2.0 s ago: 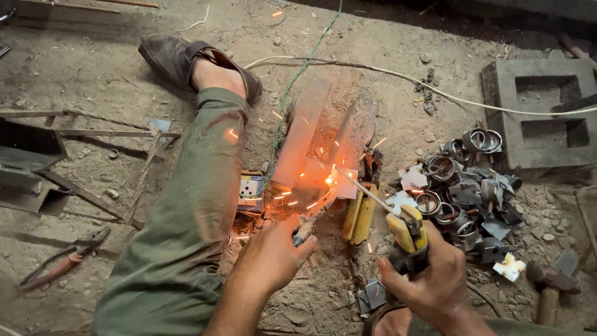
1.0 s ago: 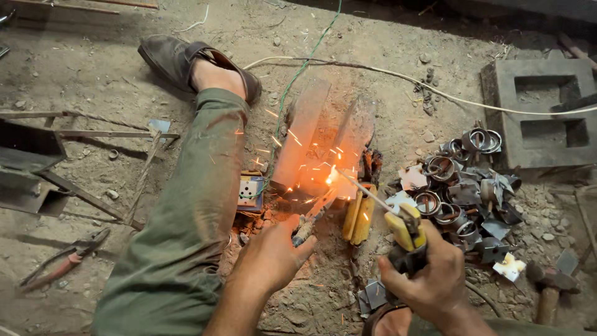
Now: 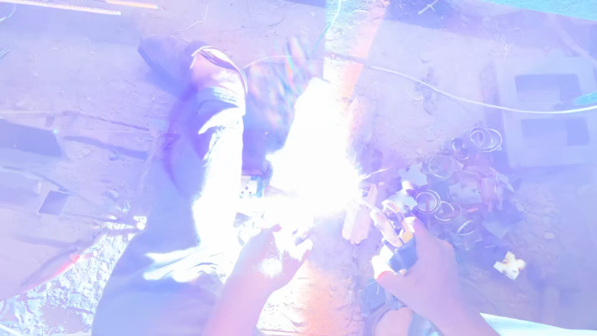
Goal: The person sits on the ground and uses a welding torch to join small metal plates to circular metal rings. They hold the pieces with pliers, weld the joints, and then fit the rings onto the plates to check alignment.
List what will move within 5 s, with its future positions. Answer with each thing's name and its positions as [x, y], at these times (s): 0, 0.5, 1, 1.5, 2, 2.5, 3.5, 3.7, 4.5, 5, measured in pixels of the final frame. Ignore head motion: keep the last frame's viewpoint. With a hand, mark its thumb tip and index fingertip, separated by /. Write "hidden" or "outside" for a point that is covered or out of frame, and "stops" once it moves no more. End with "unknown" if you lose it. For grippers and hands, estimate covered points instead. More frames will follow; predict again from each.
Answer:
yellow and black welding electrode holder: [396, 239] [420, 233] [412, 233] [399, 233] [419, 232] [435, 252] [407, 260] stops
worn dark-handled pliers: [302, 227] [308, 221] [310, 220] [310, 220] [306, 217] [310, 217] stops
right hand: [379, 265]/[397, 225] [392, 254]/[408, 223] [388, 257]/[401, 220] [378, 259]/[393, 227] [389, 250]/[405, 222] [406, 275]/[424, 240] [388, 282]/[400, 251] [388, 287]/[408, 253] [388, 284]/[401, 255] [386, 282]/[398, 250]

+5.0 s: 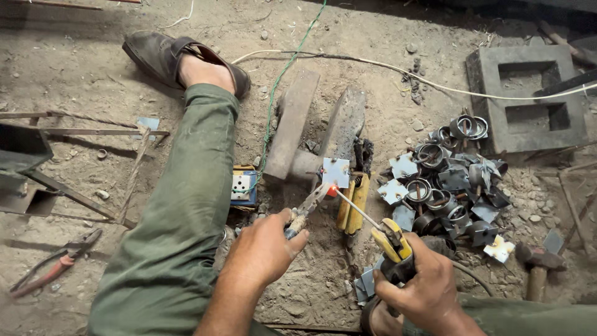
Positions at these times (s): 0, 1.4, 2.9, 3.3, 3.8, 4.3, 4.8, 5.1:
yellow and black welding electrode holder: [396, 251] [402, 250] [358, 265] [335, 253] stops
worn dark-handled pliers: [303, 213] [301, 216] [296, 180] [285, 167] [293, 162] [376, 238] [371, 235] [365, 222]
left hand: [305, 235]/[290, 221] [306, 236]/[288, 219] [305, 205]/[286, 189] [300, 184]/[276, 158] [291, 189]/[290, 163] [356, 238]/[351, 230] [280, 167]/[277, 164] [281, 165]/[278, 162]
right hand: [376, 273]/[388, 240] [379, 271]/[397, 249] [350, 282]/[352, 257] [327, 264]/[339, 241] [345, 227]/[339, 221] [381, 249]/[359, 257] [364, 246]/[361, 251] [357, 234]/[354, 232]

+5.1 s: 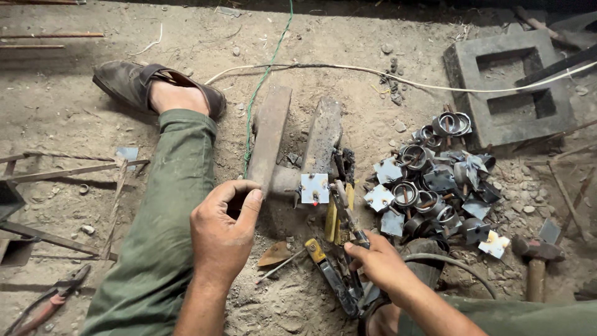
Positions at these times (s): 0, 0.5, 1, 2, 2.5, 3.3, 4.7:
worn dark-handled pliers: [355, 233] [359, 219] [385, 217] [431, 211] [446, 210] [388, 243] [285, 303]
metal ring with square plate: [314, 189] [314, 189] [338, 174] [475, 147] outside outside hidden
left hand: [256, 190]/[254, 187] [247, 182]/[246, 179] [241, 173]/[240, 171] [248, 167]/[247, 165] [233, 171]/[231, 173] [226, 161]/[225, 161] [29, 209]/[5, 191]
right hand: [348, 247]/[346, 244] [347, 243]/[353, 218] [380, 256]/[387, 222] [426, 209]/[422, 207] [470, 199]/[457, 198] [382, 233]/[382, 224] [297, 317]/[285, 294]

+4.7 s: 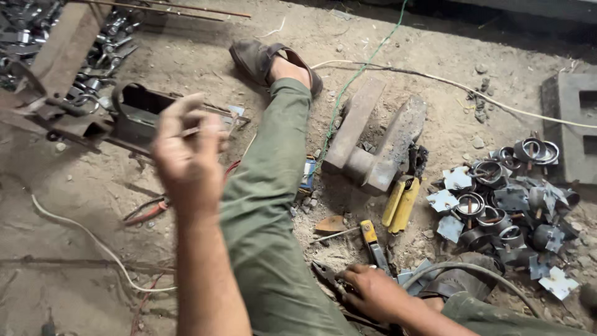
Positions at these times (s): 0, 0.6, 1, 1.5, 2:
plain metal ring: hidden [272, 198] [274, 195] [182, 215] [443, 216]
left hand: [213, 119]/[203, 102] [265, 220]/[252, 203] [281, 205]/[268, 200] [180, 230]/[168, 221] [430, 218]/[421, 203]
right hand: [346, 299]/[339, 275] [466, 259]/[454, 214] [452, 274]/[443, 239] [450, 268]/[439, 226] [468, 244]/[481, 190]

